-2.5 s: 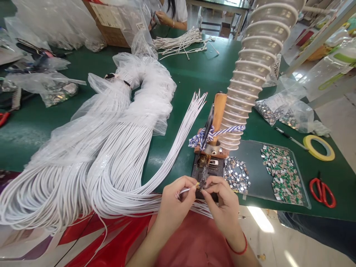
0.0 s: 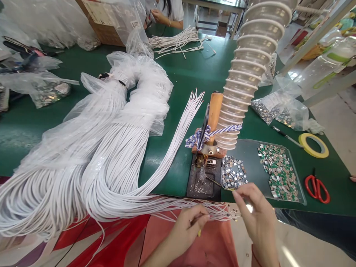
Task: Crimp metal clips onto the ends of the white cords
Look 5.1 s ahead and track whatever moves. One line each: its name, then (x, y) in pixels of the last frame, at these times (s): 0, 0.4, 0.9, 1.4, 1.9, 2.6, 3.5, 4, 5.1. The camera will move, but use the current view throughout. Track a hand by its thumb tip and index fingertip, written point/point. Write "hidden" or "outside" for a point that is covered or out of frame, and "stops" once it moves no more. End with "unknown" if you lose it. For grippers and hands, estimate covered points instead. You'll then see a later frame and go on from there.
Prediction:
white cord: (201, 217) (189, 201) (188, 201) (187, 197) (187, 193) stops
small metal clip: hidden hidden (206, 196) (202, 195) (202, 189) (202, 188) (201, 192) (201, 190) (201, 188)
left hand: (210, 215)/(207, 226) (193, 200)/(198, 201) (200, 199)/(202, 205) (195, 195)/(194, 203) (193, 189)/(195, 197) stops
right hand: (235, 194)/(234, 200) (235, 175)/(236, 180) (213, 198)/(209, 199) (204, 198)/(202, 198) (208, 191)/(208, 196) (203, 191)/(204, 195) (205, 197)/(206, 203) (205, 195)/(206, 202) (203, 190)/(206, 198)

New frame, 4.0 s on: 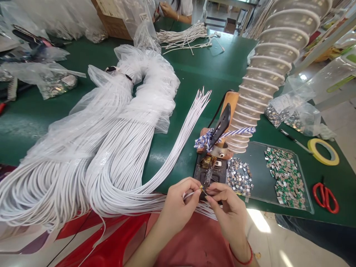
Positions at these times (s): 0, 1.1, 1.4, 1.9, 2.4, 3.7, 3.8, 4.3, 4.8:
left hand: (198, 189)/(199, 199) (198, 188)/(201, 199) (198, 188)/(200, 199) (197, 188)/(199, 198) (199, 192)/(200, 202) (210, 217)/(209, 227) (209, 217)/(209, 227) (211, 217)/(210, 226) (201, 210)/(200, 225)
right hand: (209, 197)/(210, 204) (208, 192)/(211, 201) (207, 193)/(211, 202) (208, 191)/(209, 200) (208, 197)/(210, 205) (210, 221)/(208, 219) (210, 217)/(208, 218) (212, 216)/(211, 224) (211, 218)/(208, 216)

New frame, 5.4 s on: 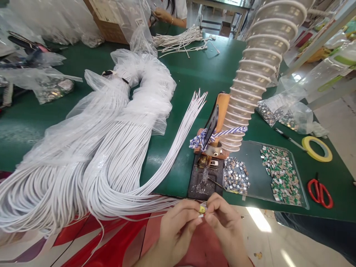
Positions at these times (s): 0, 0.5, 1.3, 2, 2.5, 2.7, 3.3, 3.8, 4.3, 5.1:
white cord: (198, 217) (198, 216) (198, 212) (189, 199) (188, 201) (191, 203) (190, 206) (190, 204) (188, 196) (187, 198)
small metal clip: hidden hidden hidden hidden (221, 191) (209, 200) (205, 201) (216, 196) (204, 192) (203, 191)
left hand: (200, 219)/(203, 222) (202, 211)/(197, 229) (200, 212)/(204, 216) (197, 197)/(201, 203) (197, 197)/(200, 207) (201, 201)/(203, 211) (197, 203)/(199, 213) (195, 200)/(198, 211) (194, 191)/(197, 200) (193, 192)/(196, 202)
right hand: (206, 212)/(206, 220) (207, 217)/(205, 217) (206, 207)/(206, 219) (230, 176)/(228, 177) (224, 192)/(224, 194) (211, 201)/(210, 204) (207, 203)/(204, 205) (224, 199)/(219, 198) (207, 195)/(207, 199) (217, 192)/(213, 200)

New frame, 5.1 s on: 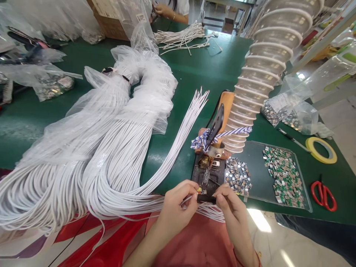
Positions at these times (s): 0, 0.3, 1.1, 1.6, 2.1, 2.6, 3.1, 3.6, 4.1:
bunch of white cords with red tips: (182, 136) (182, 136) (182, 136) (182, 136) (182, 136) (182, 136) (182, 136) (182, 136) (174, 145)
white cord: (188, 199) (188, 199) (189, 194) (189, 197) (189, 196) (188, 199) (202, 219) (233, 232) hidden
small metal clip: (204, 192) (205, 192) (203, 190) (203, 193) (203, 191) (202, 195) (207, 219) (253, 234) hidden
left hand: (194, 193)/(197, 203) (194, 193)/(197, 204) (194, 189)/(197, 198) (195, 190)/(196, 200) (196, 189)/(197, 198) (194, 194)/(194, 203) (202, 216)/(199, 233) (181, 209)/(190, 198) (152, 179)/(154, 176)
right hand: (218, 193)/(214, 201) (214, 195)/(212, 197) (208, 194)/(206, 198) (207, 195)/(205, 200) (207, 193)/(205, 199) (206, 198)/(205, 204) (209, 216)/(210, 227) (259, 234)/(257, 237) (234, 205)/(237, 213)

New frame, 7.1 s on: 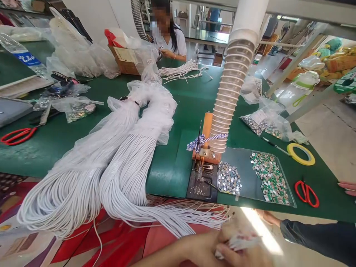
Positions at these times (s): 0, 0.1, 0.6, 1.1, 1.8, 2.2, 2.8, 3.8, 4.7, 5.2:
bunch of white cords with red tips: (231, 243) (226, 233) (188, 216) (169, 207) (172, 216) (178, 206) (170, 192) (171, 200) (169, 194) (173, 191)
left hand: outside/(238, 266) (236, 266)/(237, 260) (212, 230)/(208, 245) (200, 211)/(201, 212) (197, 208)/(195, 221) (196, 212)/(199, 218) (193, 199)/(196, 201) (194, 197)/(195, 206) (191, 192)/(193, 199) (191, 189)/(194, 195)

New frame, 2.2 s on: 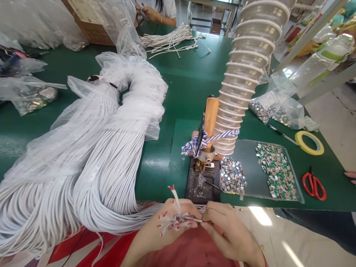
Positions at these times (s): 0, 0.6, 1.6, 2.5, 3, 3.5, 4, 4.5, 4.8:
bunch of white cords with red tips: (175, 219) (165, 201) (167, 211) (164, 204) (168, 200) (164, 203) (166, 203) (169, 202) (172, 195)
small metal clip: hidden hidden (202, 202) (201, 198) (202, 196) (201, 194) (200, 196) (200, 198) (200, 195)
left hand: (198, 222)/(201, 227) (194, 205)/(198, 208) (195, 204)/(196, 213) (191, 198)/(194, 206) (191, 194)/(194, 202) (191, 195)/(194, 203) (190, 196)/(193, 204) (190, 195)/(192, 206) (191, 193)/(194, 202)
right hand: (203, 223)/(203, 234) (227, 170)/(227, 173) (204, 204)/(202, 207) (239, 197)/(231, 207) (206, 197)/(207, 205) (202, 197)/(202, 204) (209, 200)/(207, 204) (204, 202)/(203, 207) (204, 198)/(203, 204)

